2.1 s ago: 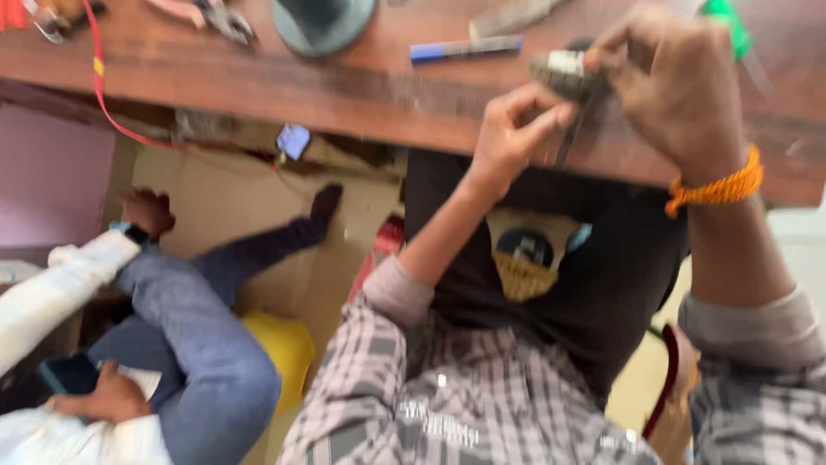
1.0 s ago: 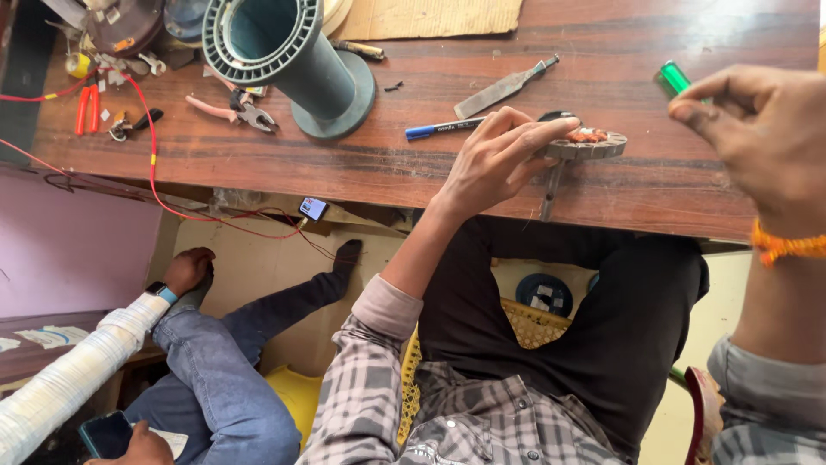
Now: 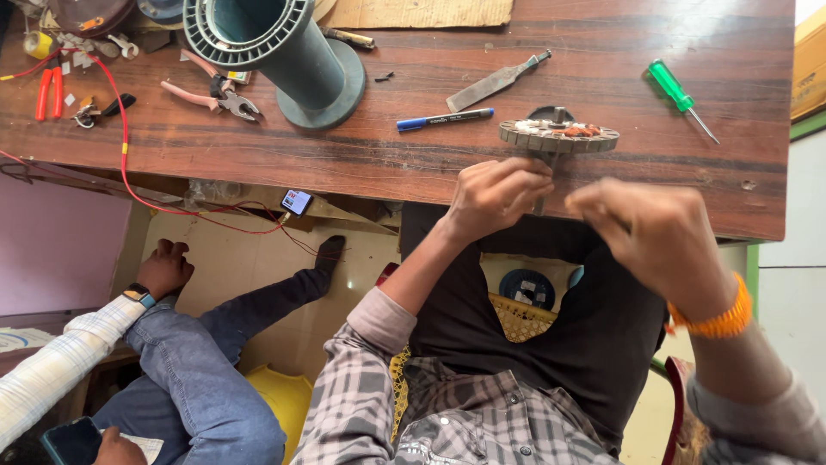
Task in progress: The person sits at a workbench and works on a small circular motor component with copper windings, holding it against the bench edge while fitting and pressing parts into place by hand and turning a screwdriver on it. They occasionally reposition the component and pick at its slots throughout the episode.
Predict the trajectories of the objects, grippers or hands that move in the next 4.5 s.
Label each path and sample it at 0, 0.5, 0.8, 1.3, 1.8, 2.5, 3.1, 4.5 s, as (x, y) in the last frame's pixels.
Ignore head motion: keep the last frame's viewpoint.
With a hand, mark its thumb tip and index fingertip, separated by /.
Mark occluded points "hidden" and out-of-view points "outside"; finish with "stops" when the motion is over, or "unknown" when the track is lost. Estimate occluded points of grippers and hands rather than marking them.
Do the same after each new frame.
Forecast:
thin copper wire: hidden (575, 110) (607, 103) (590, 162) hidden hidden (595, 96) (568, 227)
left hand: (545, 190)/(545, 181) (548, 159)/(547, 158) (549, 161)/(539, 152) (551, 163)/(563, 108) (551, 186)/(563, 178) (550, 172)/(550, 173) (554, 152)/(551, 149) (549, 187)/(555, 181)
right hand: (578, 209)/(577, 202) (578, 89)/(580, 90) (636, 84)/(639, 82) (625, 178)/(622, 167) (558, 236)/(556, 231) (565, 104)/(567, 101) (619, 76)/(624, 75) (585, 242)/(580, 234)

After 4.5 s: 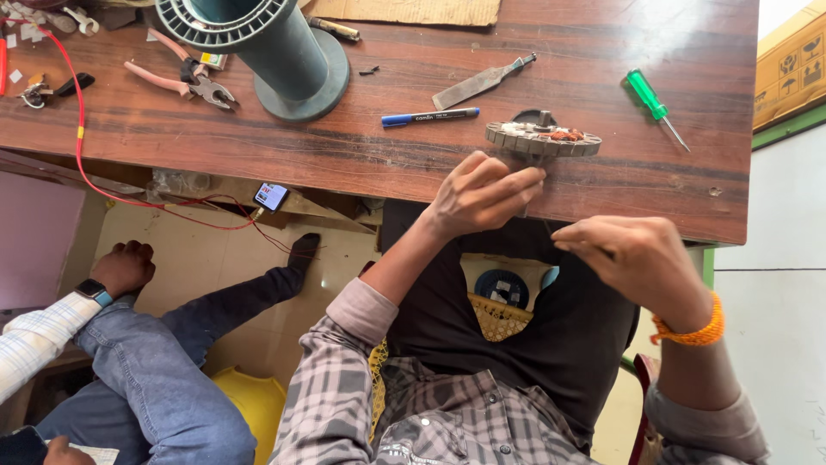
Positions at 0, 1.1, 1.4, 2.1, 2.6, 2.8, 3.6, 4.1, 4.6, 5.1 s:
thin copper wire: (547, 229) (569, 138) (574, 114) (578, 140) (581, 161) hidden hidden hidden hidden hidden
left hand: (529, 189)/(535, 183) (533, 163)/(533, 161) (537, 157)/(537, 153) (537, 167)/(524, 148) (542, 163)/(552, 128) (544, 162)/(553, 131) (536, 203)/(534, 192) (528, 177)/(531, 177) (537, 167)/(535, 165) (541, 165)/(543, 134)
right hand: (563, 244)/(559, 235) (567, 104)/(565, 100) (596, 99)/(603, 96) (639, 84)/(644, 80) (603, 174)/(602, 164) (576, 205)/(573, 197) (572, 202)/(569, 199) (550, 115)/(555, 114) (572, 100)/(574, 97) (644, 95)/(647, 91)

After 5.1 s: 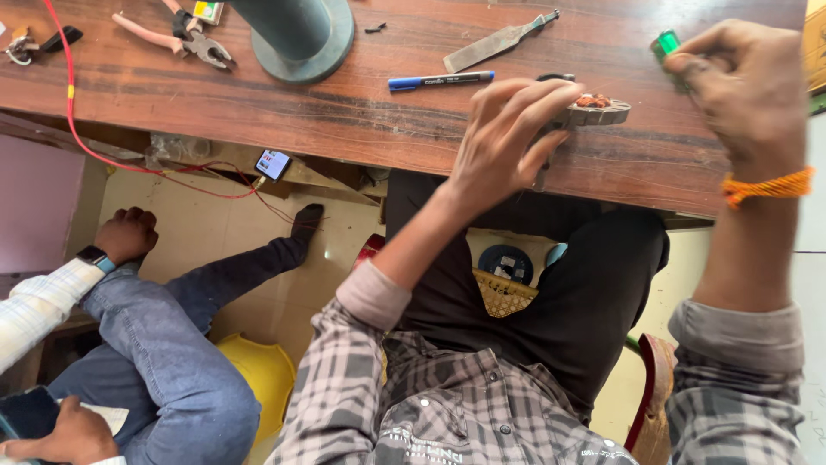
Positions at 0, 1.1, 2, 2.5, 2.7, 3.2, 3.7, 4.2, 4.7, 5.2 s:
round motor stator with copper windings: (576, 110) (567, 108) (571, 105) (575, 111) (571, 113) (569, 111) (560, 114) (564, 125) stops
left hand: (558, 135)/(563, 100) (547, 164)/(551, 157) (557, 126)/(556, 124) (564, 134)/(582, 80) (556, 135)/(570, 79) (552, 134)/(561, 99) (535, 144)/(546, 97) (545, 155)/(553, 116) (546, 146)/(556, 114) (542, 152)/(552, 117)
right hand: (676, 58)/(680, 54) (589, 206)/(588, 199) (612, 49)/(617, 53) (668, 70)/(677, 67) (628, 134)/(630, 126) (543, 193)/(548, 192) (540, 213)/(533, 208) (556, 245)/(544, 232) (559, 237)/(553, 222) (598, 177)/(594, 177)

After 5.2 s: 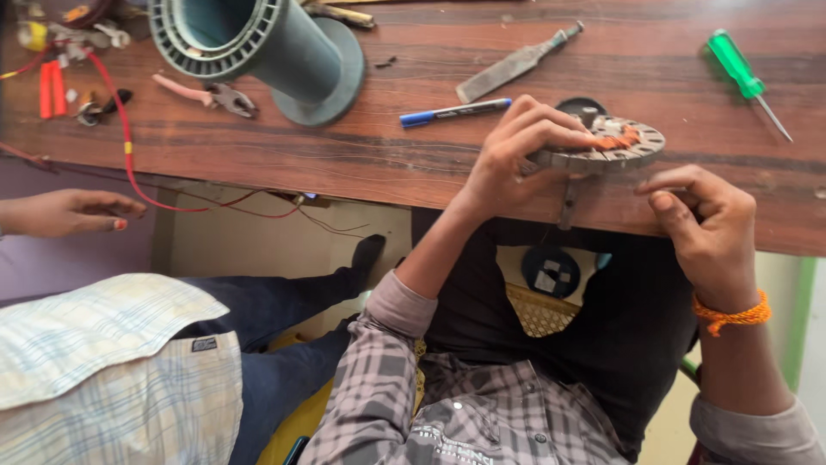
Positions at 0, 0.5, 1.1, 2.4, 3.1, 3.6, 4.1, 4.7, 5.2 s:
round motor stator with copper windings: (601, 145) (600, 143) (598, 138) (600, 125) (610, 133) (600, 126) (587, 124) (612, 136) (613, 134)
left hand: (577, 173)/(585, 138) (577, 182)/(592, 133) (582, 188)/(605, 172) (589, 151)/(583, 146) (599, 156)/(613, 116) (589, 186)/(590, 182) (582, 169)/(572, 166) (604, 159)/(614, 123) (593, 158)/(606, 120)
right hand: (645, 194)/(641, 194) (635, 189)/(638, 190) (603, 184)/(611, 170) (628, 64)/(634, 60) (620, 171)/(622, 159) (601, 221)/(608, 208) (595, 118)/(615, 119) (702, 73)/(712, 66) (598, 201)/(605, 195)

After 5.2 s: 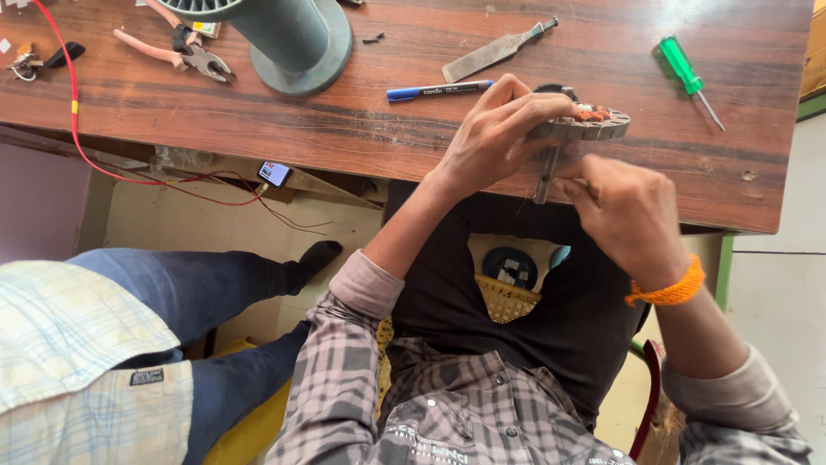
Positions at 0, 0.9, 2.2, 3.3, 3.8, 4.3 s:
round motor stator with copper windings: (577, 123) (554, 117) (574, 122) (552, 134) (554, 131) (558, 123)
left hand: (559, 147)/(573, 108) (547, 161)/(539, 156) (559, 143)/(570, 109) (522, 191)/(546, 171) (523, 182)/(549, 165) (540, 170)/(554, 151)
right hand: (563, 183)/(569, 177) (565, 104)/(572, 105) (566, 177)/(561, 171) (540, 197)/(542, 189) (536, 196)/(539, 186) (546, 181)/(546, 174)

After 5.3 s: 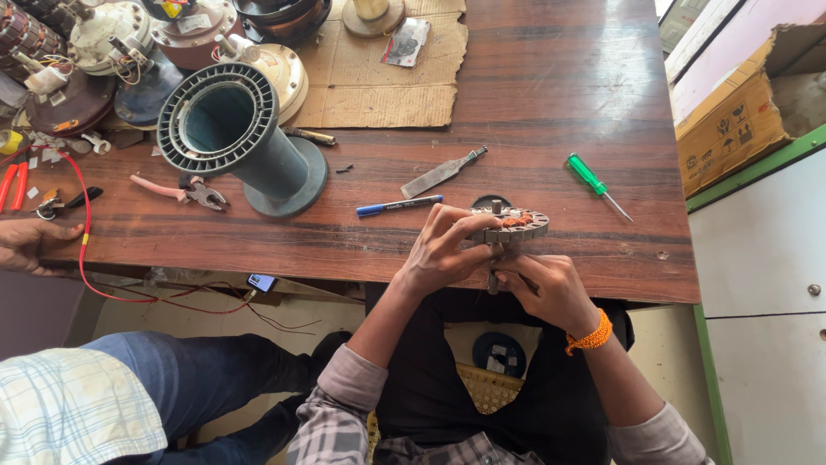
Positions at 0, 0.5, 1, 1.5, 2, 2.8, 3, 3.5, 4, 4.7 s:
right hand: (499, 275)/(499, 268) (499, 277)/(499, 267) (498, 277)/(499, 267) (498, 276)/(498, 267) (499, 276)/(500, 268) (500, 278)/(502, 272) (499, 278)/(502, 270) (499, 277)/(500, 269) (502, 280)/(502, 273) (529, 282)/(525, 271)

